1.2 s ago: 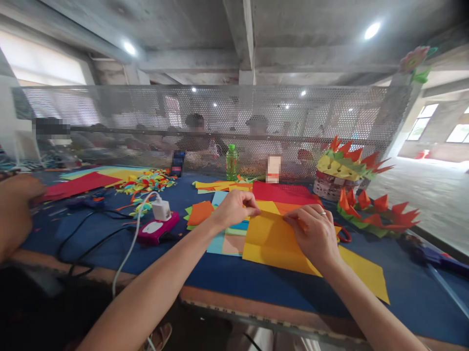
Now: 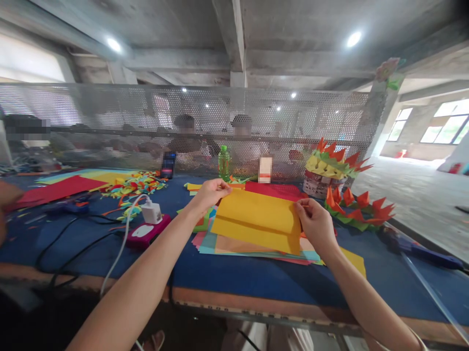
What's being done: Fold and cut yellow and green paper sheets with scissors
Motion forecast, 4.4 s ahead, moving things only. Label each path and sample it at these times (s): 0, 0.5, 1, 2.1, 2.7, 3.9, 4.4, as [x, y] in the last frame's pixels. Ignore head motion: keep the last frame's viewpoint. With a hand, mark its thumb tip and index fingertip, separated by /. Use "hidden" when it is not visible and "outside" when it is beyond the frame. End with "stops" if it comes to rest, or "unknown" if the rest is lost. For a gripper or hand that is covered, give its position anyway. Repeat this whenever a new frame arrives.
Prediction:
large yellow paper sheet: [258, 220] [252, 208] [252, 206] [261, 237] [262, 251] [266, 260] [269, 258]
left hand: [239, 190]/[228, 191] [233, 188]/[223, 189] [232, 192]/[225, 194] [234, 228]/[232, 218] [252, 234]/[250, 228] [247, 243]/[251, 248] [253, 250]/[255, 250]
right hand: [294, 204]/[296, 209] [277, 231]/[281, 197] [290, 214]/[283, 212] [282, 234]/[283, 231] [286, 240]/[285, 241] [272, 243]/[268, 242] [277, 246]/[269, 243]

